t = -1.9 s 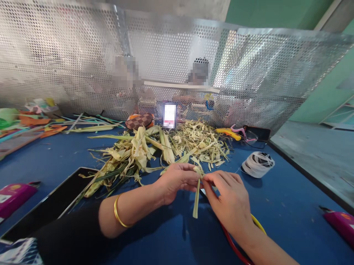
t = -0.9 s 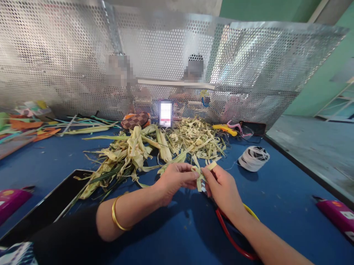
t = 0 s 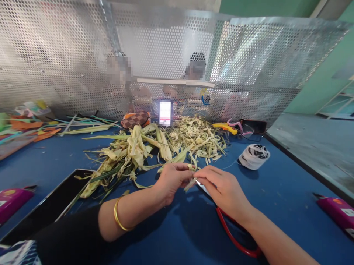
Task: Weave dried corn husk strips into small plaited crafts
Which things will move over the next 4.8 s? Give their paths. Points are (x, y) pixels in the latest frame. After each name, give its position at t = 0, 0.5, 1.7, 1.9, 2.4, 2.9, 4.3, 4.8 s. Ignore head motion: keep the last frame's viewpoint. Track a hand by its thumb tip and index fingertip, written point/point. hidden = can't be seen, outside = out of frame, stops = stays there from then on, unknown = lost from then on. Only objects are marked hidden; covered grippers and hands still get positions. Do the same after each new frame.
small plaited corn husk piece: (192, 172) (197, 172) (195, 172) (197, 173) (199, 172) (199, 175) (198, 184) (196, 175)
left hand: (200, 173)/(197, 173) (205, 179)/(201, 183) (196, 170)/(193, 172) (199, 172)/(195, 172) (201, 177)/(198, 180) (200, 179)/(199, 183) (210, 197)/(205, 200) (202, 181)/(195, 186)
right hand: (201, 177)/(193, 179) (204, 171)/(204, 176) (205, 173)/(201, 170) (207, 177)/(204, 176) (205, 168)/(205, 174) (200, 177)/(204, 182) (200, 170)/(201, 174) (204, 173)/(204, 180)

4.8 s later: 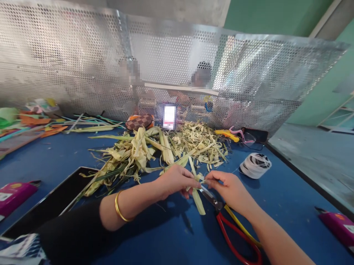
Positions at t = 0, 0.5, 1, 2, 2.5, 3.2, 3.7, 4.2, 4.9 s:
small plaited corn husk piece: (198, 180) (195, 174) (195, 170) (198, 176) (200, 178) (202, 192) (204, 192) (205, 187) (202, 181)
left hand: (204, 186)/(197, 191) (203, 180)/(197, 185) (204, 175)/(196, 181) (200, 172)/(195, 177) (206, 170)/(200, 185) (208, 198)/(208, 203) (214, 201)/(213, 214) (215, 190)/(213, 207) (208, 177)/(204, 189)
right hand: (206, 179)/(206, 186) (192, 191)/(184, 185) (200, 185)/(192, 180) (202, 180)/(205, 194) (206, 171)/(207, 182) (208, 172)/(206, 169) (204, 176)/(208, 186) (208, 173)/(213, 183) (207, 168)/(205, 172)

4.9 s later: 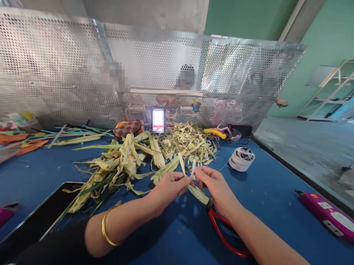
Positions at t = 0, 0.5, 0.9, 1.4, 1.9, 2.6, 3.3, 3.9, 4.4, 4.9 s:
small plaited corn husk piece: (191, 181) (191, 181) (183, 170) (184, 172) (187, 173) (186, 174) (189, 181) (168, 196) (170, 203) (174, 201)
left hand: (196, 176)/(194, 189) (197, 182)/(190, 193) (183, 164)/(187, 170) (192, 170)/(192, 177) (194, 172)/(186, 181) (189, 167)/(192, 176) (196, 182)/(193, 189) (180, 206)/(179, 212) (183, 213)/(177, 219) (177, 199)/(179, 209)
right hand: (195, 168)/(194, 171) (195, 170)/(195, 176) (193, 176)/(193, 185) (184, 184)/(185, 197) (193, 176)/(192, 183) (196, 180)/(201, 191) (193, 175)/(193, 181) (164, 193)/(165, 196) (166, 192)/(172, 196) (178, 174)/(178, 178)

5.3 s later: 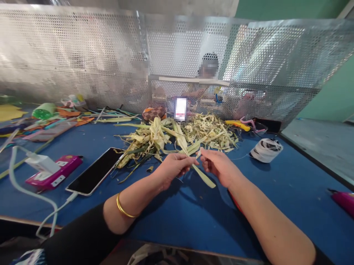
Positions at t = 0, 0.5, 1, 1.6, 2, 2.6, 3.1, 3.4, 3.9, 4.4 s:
small plaited corn husk piece: (195, 160) (188, 156) (190, 155) (189, 163) (190, 157) (193, 161) (193, 161) (193, 162) (191, 160) (189, 156)
left hand: (198, 159)/(198, 166) (192, 152)/(189, 160) (193, 154)/(194, 156) (195, 163)/(189, 162) (195, 158)/(191, 158) (200, 160)/(197, 164) (197, 156)/(198, 160) (199, 159)/(198, 162) (196, 158)/(195, 160) (193, 157)/(194, 155)
right hand: (200, 148)/(201, 157) (192, 158)/(195, 164) (197, 157)/(192, 156) (193, 161)/(196, 168) (195, 158)/(196, 163) (192, 160)/(194, 165) (194, 160)/(192, 162) (195, 157)/(193, 160) (197, 161)/(201, 168) (195, 164)/(188, 166)

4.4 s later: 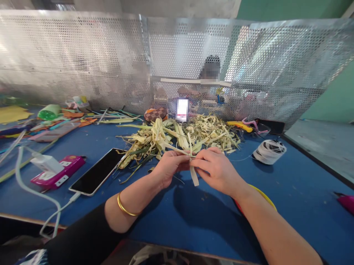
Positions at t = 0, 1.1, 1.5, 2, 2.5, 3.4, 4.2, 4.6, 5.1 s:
small plaited corn husk piece: (191, 157) (190, 155) (190, 158) (195, 164) (194, 155) (196, 159) (194, 156) (193, 162) (195, 161)
left hand: (195, 158)/(196, 156) (191, 150)/(194, 154) (196, 156)/(193, 158) (201, 168)/(200, 167) (194, 150)/(196, 152) (189, 146)/(194, 157) (194, 156)/(195, 158) (199, 162)/(194, 163) (196, 157)/(198, 160)
right hand: (197, 165)/(190, 167) (201, 155)/(199, 151) (197, 158)/(201, 168) (198, 157)/(199, 163) (200, 158)/(196, 160) (202, 158)/(200, 163) (194, 162)/(193, 167) (197, 163)/(198, 170) (197, 162)/(193, 166)

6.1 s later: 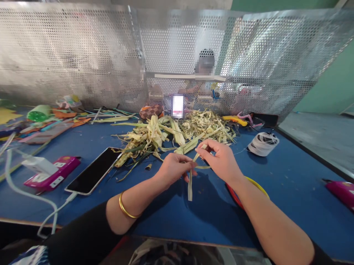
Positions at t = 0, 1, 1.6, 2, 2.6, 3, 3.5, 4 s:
small plaited corn husk piece: (193, 162) (187, 154) (188, 154) (189, 156) (184, 153) (185, 155) (187, 153) (193, 154)
right hand: (198, 148)/(200, 153) (190, 157)/(190, 162) (179, 171)/(175, 170) (196, 153)/(196, 156) (193, 157)/(186, 157) (191, 159)/(184, 161) (192, 155)/(191, 158) (196, 153)/(202, 159)

